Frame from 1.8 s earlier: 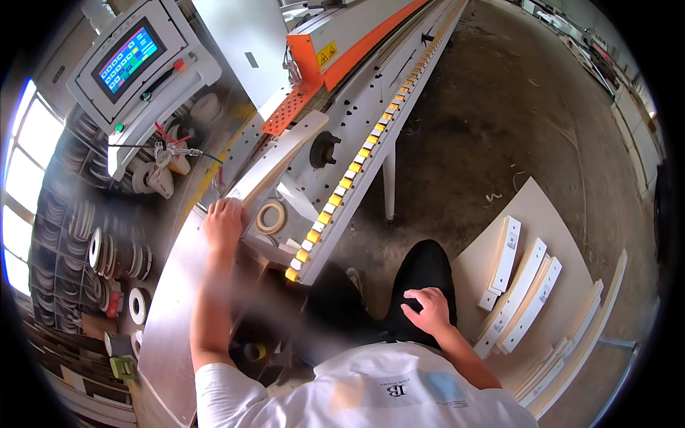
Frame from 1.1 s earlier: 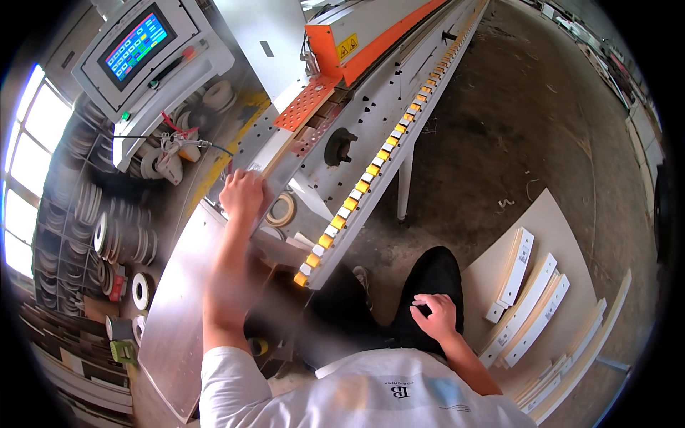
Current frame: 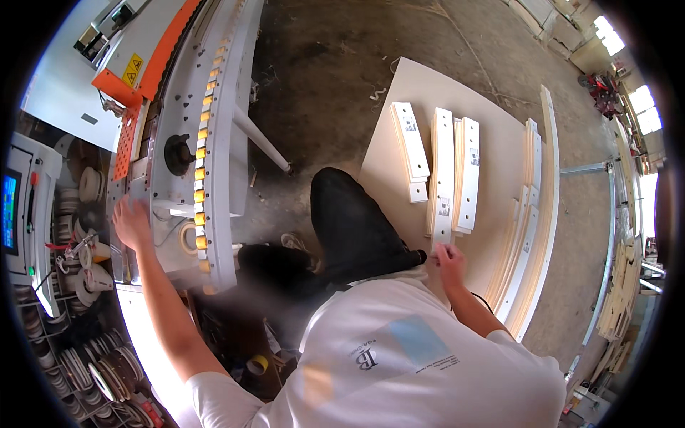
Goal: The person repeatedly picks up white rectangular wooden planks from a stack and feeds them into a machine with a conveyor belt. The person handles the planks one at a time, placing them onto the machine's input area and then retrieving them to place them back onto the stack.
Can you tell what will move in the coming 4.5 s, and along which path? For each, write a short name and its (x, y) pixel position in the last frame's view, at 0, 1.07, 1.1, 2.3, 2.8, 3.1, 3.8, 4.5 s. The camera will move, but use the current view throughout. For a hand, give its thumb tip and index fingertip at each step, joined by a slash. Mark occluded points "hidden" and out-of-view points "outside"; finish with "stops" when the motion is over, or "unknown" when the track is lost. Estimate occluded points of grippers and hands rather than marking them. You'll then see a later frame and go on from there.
long white drilled plank with label: (444, 180) (434, 174) (432, 173) (391, 186) (252, 198) (150, 206) (135, 213) (126, 208)
left hand: (133, 201)/(126, 195) (133, 202)/(129, 197) (133, 202)/(130, 197) (329, 253)/(318, 244) (238, 277)/(219, 269) (175, 286)/(157, 279) (145, 268)/(139, 263) (137, 251)/(131, 248)
right hand: (436, 245)/(435, 249) (429, 216)/(422, 220) (427, 216)/(419, 218) (336, 242)/(333, 232) (342, 232)/(336, 227) stops

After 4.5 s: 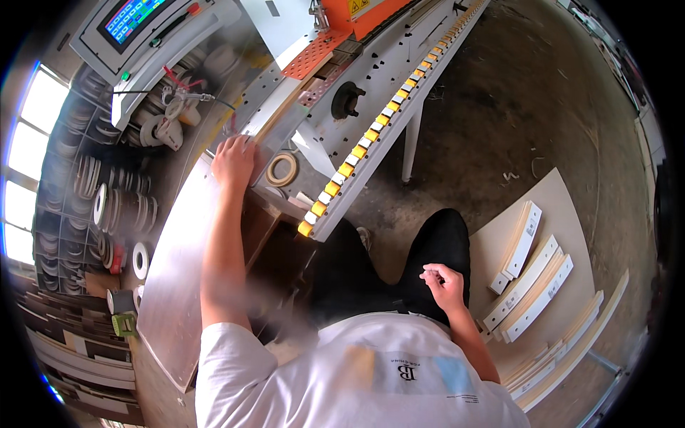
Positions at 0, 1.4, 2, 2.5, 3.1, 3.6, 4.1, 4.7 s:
long white drilled plank with label: (275, 104) (275, 102) (308, 64) (329, 48) hidden hidden hidden hidden
short white wooden plank: (524, 240) (524, 240) (524, 240) (524, 240) (521, 234) (510, 226) (465, 213) (301, 106)
left hand: (250, 144)/(246, 138) (252, 144)/(250, 139) (287, 98)/(282, 101) (283, 117)/(282, 103) (286, 118)/(284, 107) (409, 228)/(418, 205) (395, 248)/(399, 229) (275, 142)/(271, 131)
right hand: (426, 272)/(426, 268) (425, 265)/(425, 264) (420, 269)/(424, 266) (485, 251)/(495, 246) (511, 251)/(515, 248) (464, 266)/(479, 228) (414, 262)/(429, 225) (420, 254)/(427, 244)

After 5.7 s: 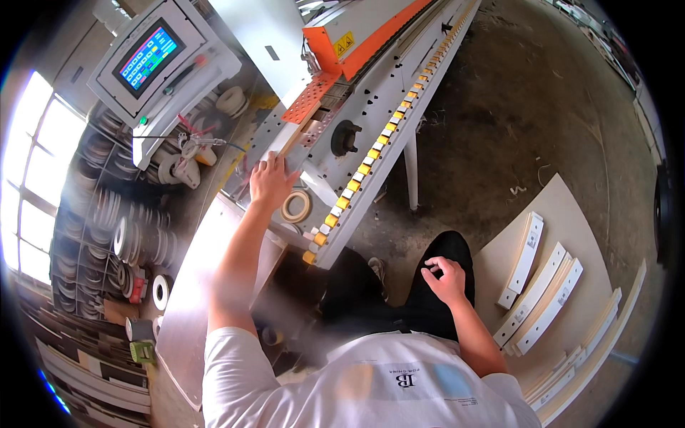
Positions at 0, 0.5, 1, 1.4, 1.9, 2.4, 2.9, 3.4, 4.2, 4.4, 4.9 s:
short white wooden plank: (286, 137) (314, 100) hidden hidden hidden hidden hidden hidden hidden hidden hidden
short white wooden plank: (527, 253) (527, 253) (527, 253) (526, 250) (508, 239) (454, 262) (406, 220) (294, 144) (281, 142) (288, 134) (308, 100)
left hand: (295, 174)/(280, 156) (322, 132)/(305, 119) (293, 160)/(288, 143) (278, 169)/(270, 157) (286, 174)/(282, 163) (393, 297)/(392, 276) (353, 252)/(352, 239) (275, 175)/(273, 168) (286, 177)/(277, 166) (295, 165)/(285, 157) (314, 128)/(305, 120)
right hand: (425, 271)/(430, 266) (425, 271)/(429, 267) (464, 254)/(468, 252) (510, 272)/(526, 267) (488, 264)/(492, 252) (408, 291)/(414, 268) (417, 286)/(426, 266) (420, 282)/(425, 268) (419, 278)/(424, 269) stops

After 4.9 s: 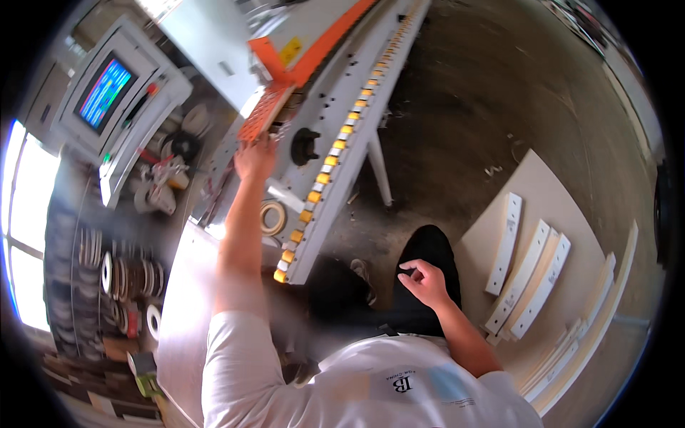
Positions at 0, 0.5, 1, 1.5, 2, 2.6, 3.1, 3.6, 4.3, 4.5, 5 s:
white drilled plank with label: (506, 244) (506, 244) (511, 232) (513, 237) (449, 249) (397, 237) (259, 162) (246, 154) (265, 113) hidden hidden
left hand: (272, 142)/(263, 135) (252, 188)/(250, 173) (252, 188)/(248, 174) (257, 189)/(254, 174) (381, 282)/(386, 260) (337, 260)/(336, 244) (241, 205)/(234, 194) (238, 183)/(236, 180) (244, 165)/(239, 159) (245, 177)/(241, 173) (248, 181)/(245, 179)
right hand: (400, 278)/(404, 269) (469, 246)/(480, 238) (493, 253)/(508, 251) (491, 231)/(500, 224) (444, 244)/(441, 239) (398, 263)/(399, 249) (405, 269)/(411, 259) (405, 270)/(411, 261) (404, 264)/(411, 256) (438, 251)/(446, 246) (489, 264)/(504, 255)

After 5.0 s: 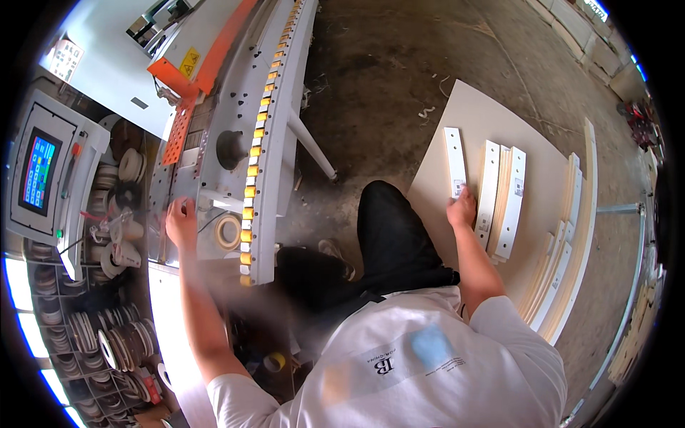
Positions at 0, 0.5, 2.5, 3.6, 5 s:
white drilled plank with label: (456, 171) (444, 182) (180, 183) (179, 164) hidden
left hand: (188, 201)/(185, 200) (190, 199)/(188, 198) (183, 223)/(180, 216) (181, 187)/(180, 188) (189, 195)/(184, 193)
right hand: (451, 199)/(464, 187) (443, 195)/(445, 203) (372, 233)/(374, 225) (372, 237)/(373, 230) (473, 205)/(483, 189)

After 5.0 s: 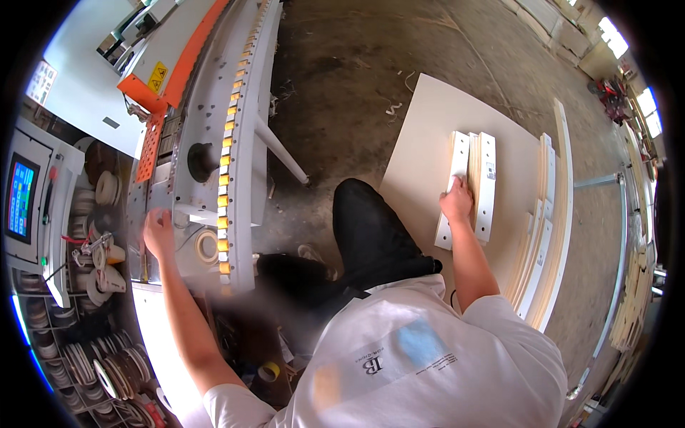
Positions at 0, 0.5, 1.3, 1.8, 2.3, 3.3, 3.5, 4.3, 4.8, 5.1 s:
long white drilled plank with label: (455, 189) (435, 159) (371, 192) (200, 172) (157, 202) (155, 162) (154, 152) hidden hidden hidden
white drilled plank with label: (486, 186) (486, 186) (486, 186) (486, 186) (486, 186) (486, 186) (486, 186) (478, 163) (386, 181) (351, 218)
left hand: (165, 211)/(160, 210) (166, 210)/(163, 208) (329, 257)/(322, 237) (196, 248)/(181, 235) (158, 263)/(156, 258) (154, 207)/(149, 207) (152, 213)/(141, 210) (159, 221)/(153, 215) (286, 224)/(289, 205) (311, 230)/(311, 221)
right hand: (447, 193)/(455, 177) (440, 160)/(438, 145) (404, 167)/(378, 163) (357, 202)/(353, 189) (347, 217)/(348, 203) (343, 223)/(346, 215) (363, 214)/(371, 217) (474, 195)/(491, 186) (427, 205)/(431, 180) (400, 223)/(396, 200)

